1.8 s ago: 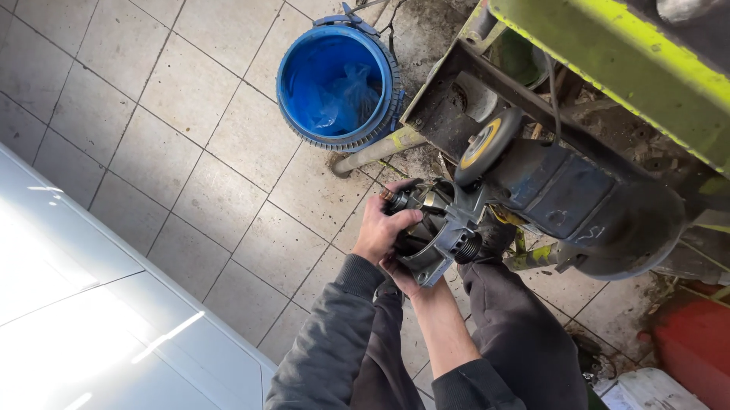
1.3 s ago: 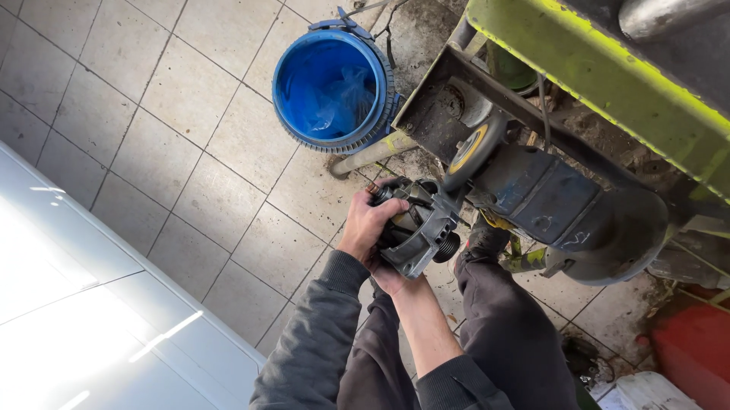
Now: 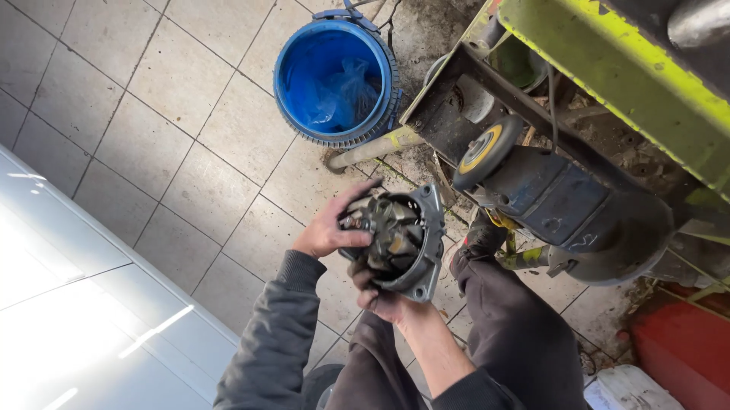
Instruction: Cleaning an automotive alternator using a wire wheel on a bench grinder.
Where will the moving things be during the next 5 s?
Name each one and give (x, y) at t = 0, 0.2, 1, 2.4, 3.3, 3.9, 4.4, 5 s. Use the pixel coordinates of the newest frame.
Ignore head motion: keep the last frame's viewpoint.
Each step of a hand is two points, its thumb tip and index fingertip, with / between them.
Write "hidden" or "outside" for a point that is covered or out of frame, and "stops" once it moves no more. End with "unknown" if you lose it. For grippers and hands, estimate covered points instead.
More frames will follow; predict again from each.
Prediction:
grey metal alternator with black pulley: (397, 241) (387, 262) (383, 252) (408, 204) (407, 186) (416, 202) (419, 195) (410, 188)
left hand: (369, 239)/(377, 182) (355, 252)/(386, 216) (351, 220)/(370, 230) (369, 194)/(360, 187) (395, 152)/(389, 150) (400, 179)/(395, 172) (410, 158)/(402, 155) (399, 143)/(392, 146)
right hand: (396, 244)/(369, 247) (383, 277)/(352, 286) (405, 300)/(403, 265) (406, 250)/(411, 222) (395, 233)/(396, 222) (397, 247)/(398, 229) (399, 245)/(401, 239) (397, 237)/(405, 238)

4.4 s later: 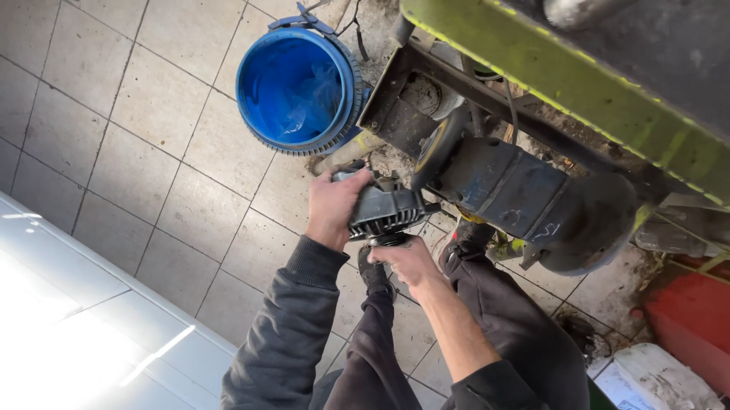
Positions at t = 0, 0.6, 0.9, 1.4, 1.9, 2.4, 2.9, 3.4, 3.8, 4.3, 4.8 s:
grey metal alternator with black pulley: (386, 207) (372, 203) (368, 199) (382, 197) (375, 200) (332, 230) (354, 226) (364, 225) (370, 220) (382, 220) (388, 225)
left hand: (367, 174)/(362, 170) (352, 161)/(350, 163) (349, 144)/(350, 156) (374, 128)/(370, 153) (364, 130)/(369, 145) (270, 185)/(316, 168) (304, 231)/(341, 211) (309, 221)/(346, 205) (327, 202)/(362, 189) (331, 204)/(365, 193) (342, 209)/(369, 203)
right hand: (374, 259)/(377, 252) (367, 252)/(376, 252) (369, 246)/(371, 249) (376, 234)/(378, 240) (371, 229)/(373, 238) (356, 272)/(362, 271) (383, 241)/(388, 251) (401, 238)/(401, 250) (417, 226)/(414, 240) (429, 218)/(423, 238) (433, 228)/(428, 249)

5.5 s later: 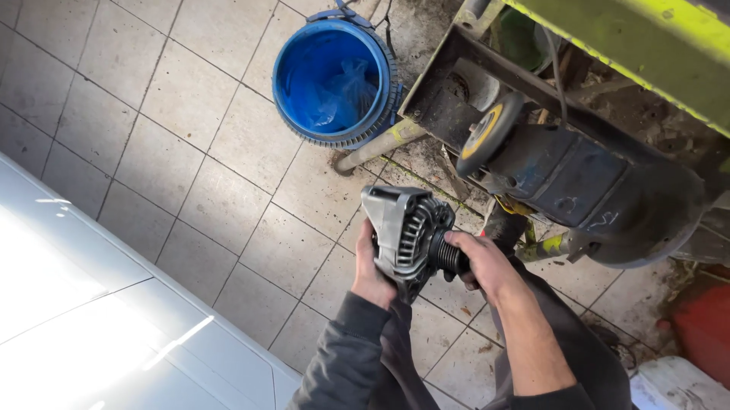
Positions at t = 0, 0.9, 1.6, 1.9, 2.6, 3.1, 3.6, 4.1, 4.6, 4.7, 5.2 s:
grey metal alternator with black pulley: (408, 236) (422, 205) (420, 197) (418, 192) (420, 188) (405, 207) (410, 225) (412, 221) (415, 199) (416, 194) (427, 195)
left hand: (365, 216)/(401, 207) (388, 179)/(404, 174) (383, 174)/(411, 178) (379, 171)/(412, 182) (381, 169)/(398, 164) (374, 190)/(404, 191) (369, 216)/(402, 207) (374, 203)/(414, 194) (370, 192)/(415, 184) (371, 189)/(416, 182) (381, 187)/(421, 180)
right hand: (448, 235)/(439, 251) (456, 199)/(449, 231) (452, 188)/(451, 222) (451, 182)/(451, 216) (456, 182)/(446, 212) (422, 226)/(424, 244) (423, 241)/(425, 259) (418, 247)/(473, 225) (417, 219)/(441, 191) (418, 219)/(442, 194) (430, 216)/(443, 197)

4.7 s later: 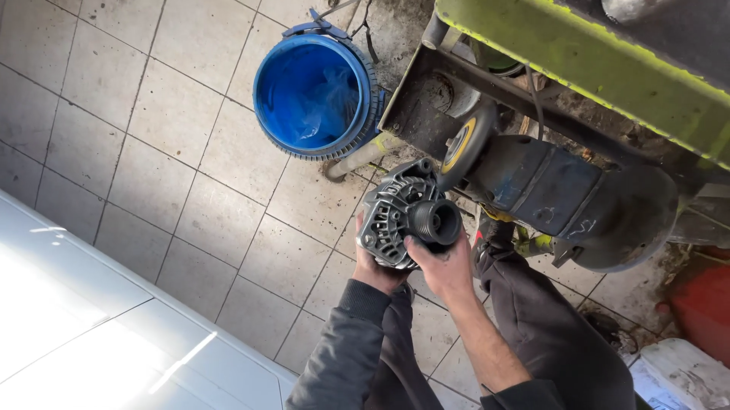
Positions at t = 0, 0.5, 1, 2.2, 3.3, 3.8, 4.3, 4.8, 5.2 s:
grey metal alternator with black pulley: (405, 218) (415, 218) (416, 213) (425, 224) (422, 231) (419, 224) (414, 220) (407, 214) (408, 212)
left hand: (359, 214)/(404, 204) (370, 211)/(409, 202) (375, 202)/(409, 197) (392, 209)/(406, 210) (408, 218)/(395, 197) (406, 201)/(397, 192) (401, 192)/(396, 190) (403, 184)/(391, 181) (405, 181)/(387, 179)
right hand: (407, 243)/(430, 216) (419, 241)/(431, 221) (427, 232)/(430, 218) (452, 241)/(441, 246) (455, 242)/(414, 221) (453, 227)/(410, 209) (451, 220)/(400, 207) (446, 208)/(388, 197) (443, 202)/(384, 200)

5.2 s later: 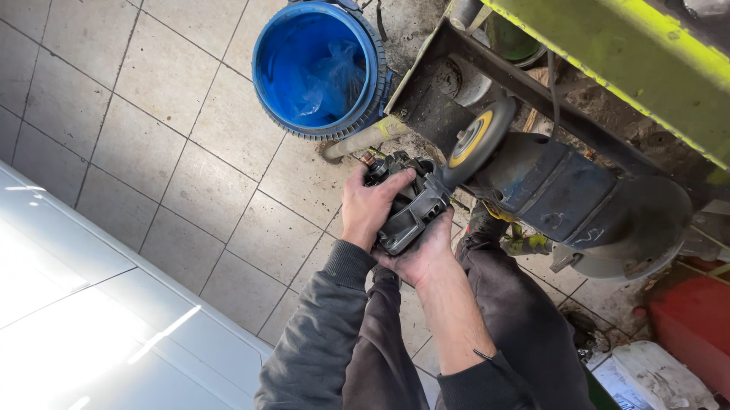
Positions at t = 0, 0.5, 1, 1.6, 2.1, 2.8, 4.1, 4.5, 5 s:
grey metal alternator with black pulley: (411, 205) (407, 209) (396, 252) (400, 248) (427, 217) (417, 201) (417, 200) (423, 204) (414, 223)
left hand: (411, 172)/(391, 169) (396, 185)/(382, 179) (364, 235)/(369, 233) (384, 229)/(375, 233) (424, 177)/(389, 186) (431, 153)/(378, 166) (429, 153)/(389, 165) (435, 160)/(397, 172) (407, 181)/(360, 178)
right hand: (447, 197)/(386, 190) (445, 202)/(384, 203) (413, 309)/(432, 226) (434, 257)/(420, 236) (444, 241)/(434, 219) (457, 199)/(427, 189) (401, 235)/(409, 225) (409, 238)/(416, 231) (406, 275)/(408, 249)

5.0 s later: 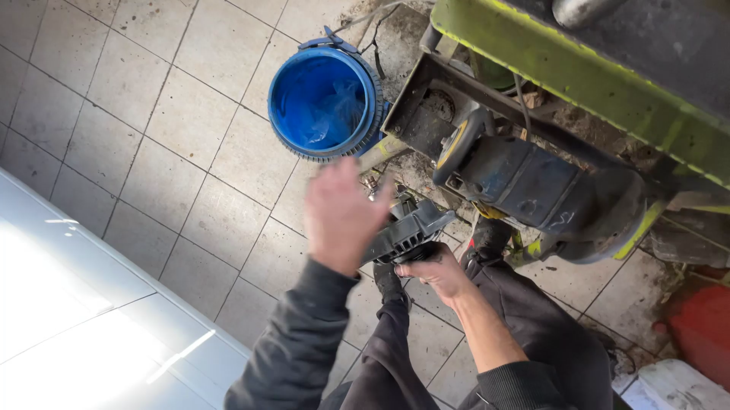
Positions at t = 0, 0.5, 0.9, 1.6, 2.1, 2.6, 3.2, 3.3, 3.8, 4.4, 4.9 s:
grey metal alternator with black pulley: (406, 228) (398, 234) (399, 230) (361, 259) (374, 283) (377, 247) (404, 220) (406, 218) (406, 213) (407, 214) (377, 250)
left hand: (389, 182)/(352, 184) (344, 219)/(360, 228) (350, 201)/(363, 200) (319, 233)/(328, 232) (320, 244)/(352, 239) (334, 250)/(367, 228) (360, 209)/(380, 198) (361, 207)/(382, 197) (365, 194)/(382, 190) (365, 197)/(383, 194) (347, 237)/(373, 224)
right hand: (400, 275)/(402, 253) (400, 275)/(404, 267) (402, 260)/(401, 265) (377, 292)/(380, 283) (403, 327)/(409, 309) (420, 238)/(421, 242) (470, 217)/(447, 217) (472, 217)/(449, 214) (471, 214)/(447, 208) (470, 217)/(448, 217) (443, 248)/(433, 241)

